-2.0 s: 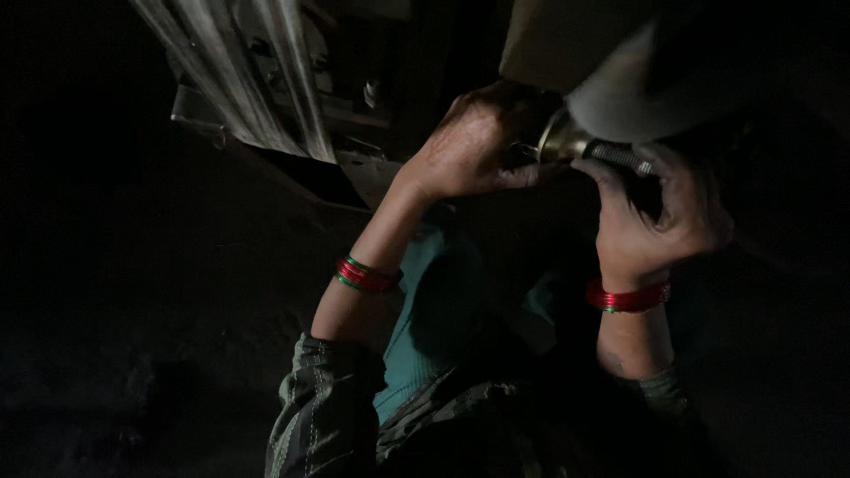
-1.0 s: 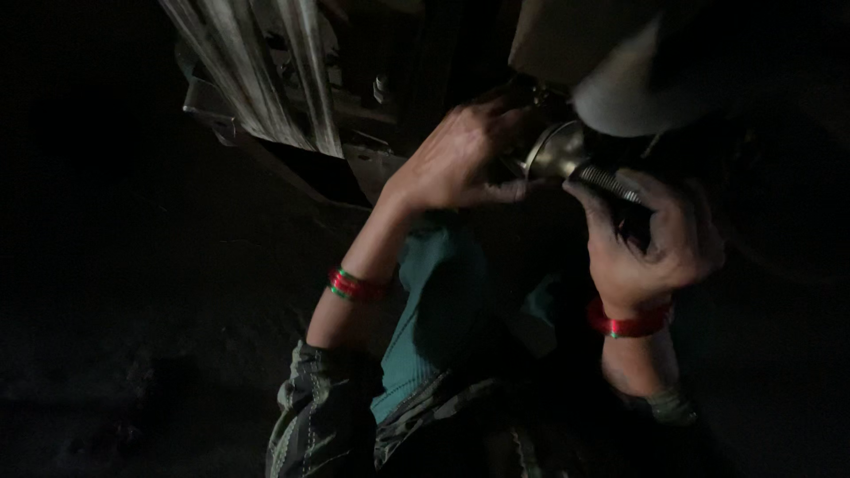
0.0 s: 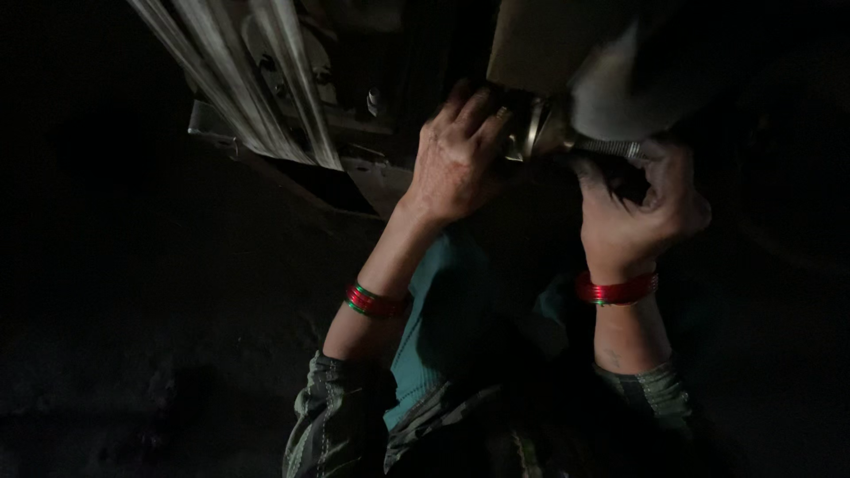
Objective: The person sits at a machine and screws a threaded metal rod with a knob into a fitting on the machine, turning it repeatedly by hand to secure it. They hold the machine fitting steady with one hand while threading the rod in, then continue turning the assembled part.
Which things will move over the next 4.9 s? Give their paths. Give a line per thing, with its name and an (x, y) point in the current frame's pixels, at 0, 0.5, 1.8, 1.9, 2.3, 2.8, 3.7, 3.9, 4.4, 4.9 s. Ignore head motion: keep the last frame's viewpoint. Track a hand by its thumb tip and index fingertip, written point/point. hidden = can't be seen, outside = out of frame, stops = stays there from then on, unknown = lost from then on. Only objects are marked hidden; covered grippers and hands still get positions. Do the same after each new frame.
brass bell-shaped fitting: (549, 127) (557, 118) (547, 122) (556, 136) (551, 135) (557, 138) (561, 117) (566, 128) stops
threaded metal rod with nut and collar: (595, 145) (595, 135) (601, 138) (609, 153) (601, 144) (609, 144) (612, 140) (613, 139) (618, 151) (618, 142)
left hand: (517, 162)/(513, 102) (535, 162)/(520, 95) (521, 172)/(509, 81) (520, 180)/(515, 110) (533, 174)/(511, 112) (536, 175)/(518, 127) (541, 147)/(537, 93) (543, 169)/(514, 127) (536, 186)/(526, 105) (545, 175)/(520, 107)
right hand: (581, 147)/(633, 135) (601, 136)/(653, 128) (610, 173)/(672, 134) (606, 175)/(664, 137) (600, 157)/(651, 136) (607, 138)/(654, 139) (623, 128)/(651, 147) (618, 149)/(659, 143) (595, 166)/(661, 148) (588, 158)/(667, 151)

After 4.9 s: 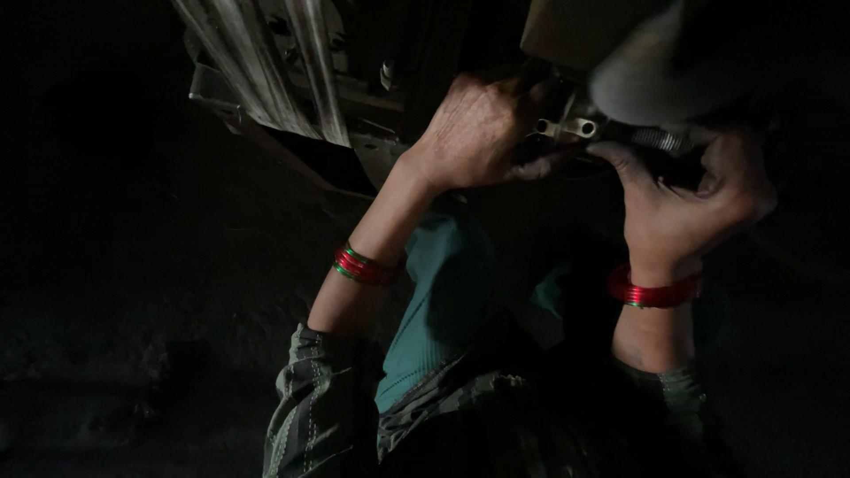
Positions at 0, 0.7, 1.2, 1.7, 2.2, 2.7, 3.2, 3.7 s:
threaded metal rod with nut and collar: (631, 134) (625, 149) (628, 138) (628, 142) (620, 150) (625, 144) (621, 143) (621, 151)
left hand: (553, 164)/(532, 93) (550, 166)/(550, 103) (537, 162)/(546, 104) (537, 164)/(547, 104) (531, 166)/(537, 90) (553, 163)/(551, 77) (559, 163)/(555, 110) (546, 173)/(540, 115)
right hand: (599, 149)/(680, 145) (596, 155)/(673, 146) (597, 149)/(672, 136) (600, 154)/(674, 142) (592, 157)/(668, 149) (604, 149)/(670, 147) (604, 153)/(653, 138) (593, 146)/(641, 139)

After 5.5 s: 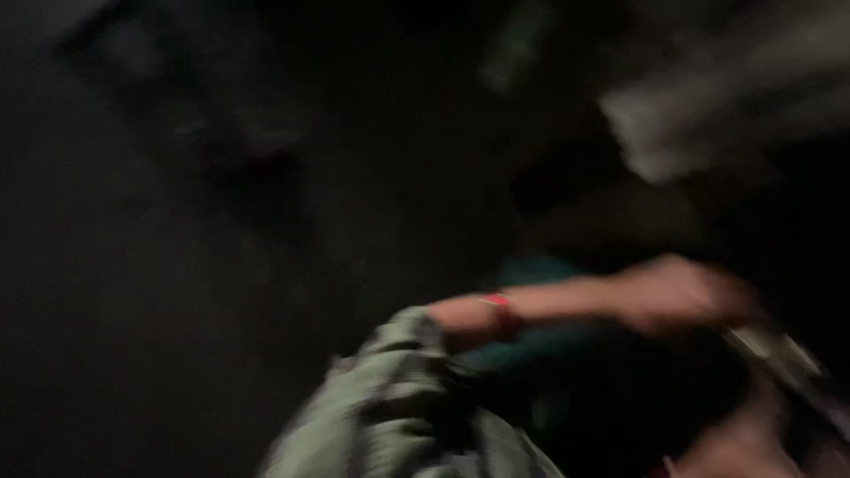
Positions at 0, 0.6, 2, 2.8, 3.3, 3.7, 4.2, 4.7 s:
brass bell-shaped fitting: (777, 352) outside (674, 468) hidden hidden hidden hidden hidden
threaded metal rod with nut and collar: (826, 401) outside (585, 423) (693, 440) outside (767, 451) (719, 390) (750, 387)
left hand: (708, 352)/(772, 319) outside (575, 412)/(565, 418) (656, 417)/(635, 446) (679, 453)/outside (697, 390)/(725, 368) (751, 385)/(729, 394) (783, 381)/(755, 388)
right hand: (749, 371)/(832, 416) outside (632, 449)/(684, 450) (753, 364)/(758, 359) outside outside (699, 424)/(722, 408) (723, 425)/(736, 393)

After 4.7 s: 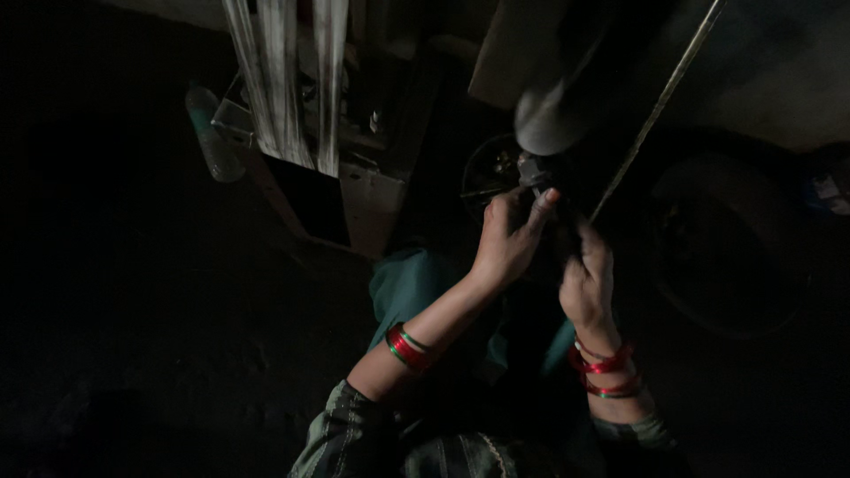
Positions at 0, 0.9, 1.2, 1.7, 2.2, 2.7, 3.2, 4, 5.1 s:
threaded metal rod with nut and collar: (552, 210) (552, 216) (553, 216) (558, 216) (559, 214) (571, 199) (584, 197) (590, 196) (606, 194)
left hand: (554, 193)/(553, 209) (553, 196)/(554, 209) (555, 193)/(554, 202) (562, 196)/(558, 202) (560, 190)/(555, 206) (556, 189)/(564, 204) (568, 189)/(576, 200) (575, 180)/(585, 191) (587, 186)/(596, 200)
right hand: (567, 244)/(555, 218) (561, 242)/(549, 227) (558, 242)/(549, 239) (581, 233)/(562, 233) (567, 240)/(550, 237) (585, 210)/(597, 197) (599, 207)/(612, 194) (612, 195)/(610, 232) (610, 199)/(628, 197)

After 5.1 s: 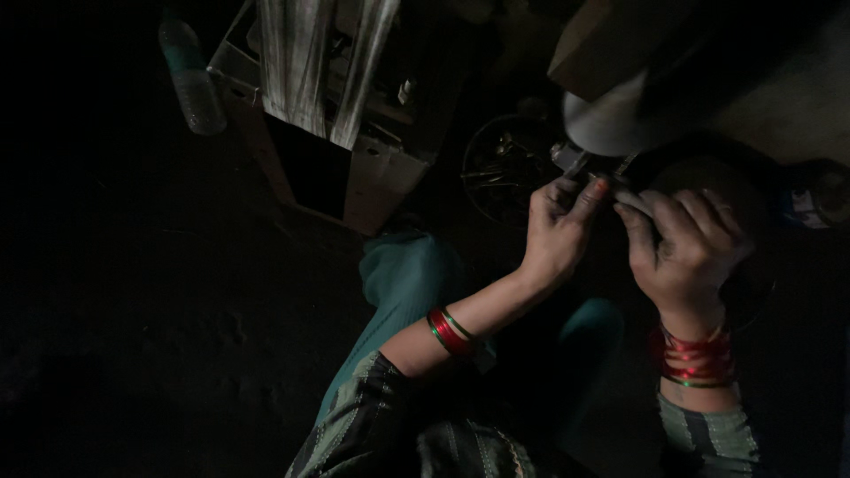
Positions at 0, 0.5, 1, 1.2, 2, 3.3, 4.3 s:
left hand: (600, 182)/(606, 197) (601, 180)/(604, 195) (598, 174)/(599, 187) (601, 176)/(604, 188) (606, 179)/(617, 191) (619, 195)/(625, 201) (619, 179)/(619, 179)
right hand: (623, 199)/(639, 197) (610, 182)/(636, 179) (617, 179)/(625, 198) (630, 186)/(628, 219) (622, 201)/(648, 203) (641, 214)/(658, 216) (641, 190)/(647, 235)

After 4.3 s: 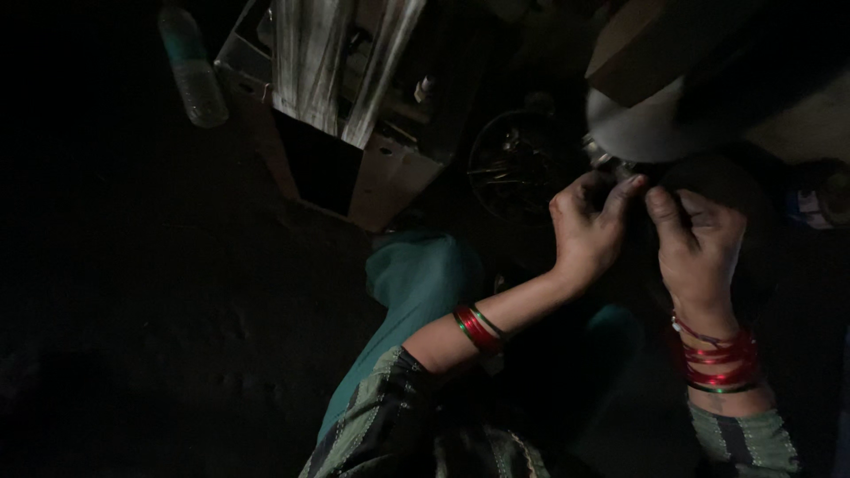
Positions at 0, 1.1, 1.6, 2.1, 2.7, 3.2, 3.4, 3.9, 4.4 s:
threaded metal rod with nut and collar: (645, 185) (568, 185) (549, 176) (550, 187) (538, 180) (532, 185) (535, 180) (539, 180) (539, 187)
left hand: (632, 178)/(633, 178) (572, 178)/(569, 190) (567, 177)/(557, 186) (573, 185)/(557, 189) (564, 181)/(546, 179) (558, 184)/(542, 181) (553, 182)/(534, 184) (554, 190)/(543, 192) (556, 191)/(544, 198)
right hand: (656, 190)/(660, 236) (557, 231)/(542, 214) (560, 231)/(532, 223) (530, 244)/(536, 230) (509, 254)/(536, 224) (533, 248)/(549, 218) (536, 238)/(532, 210) (542, 242)/(522, 224) (542, 245)/(519, 236)

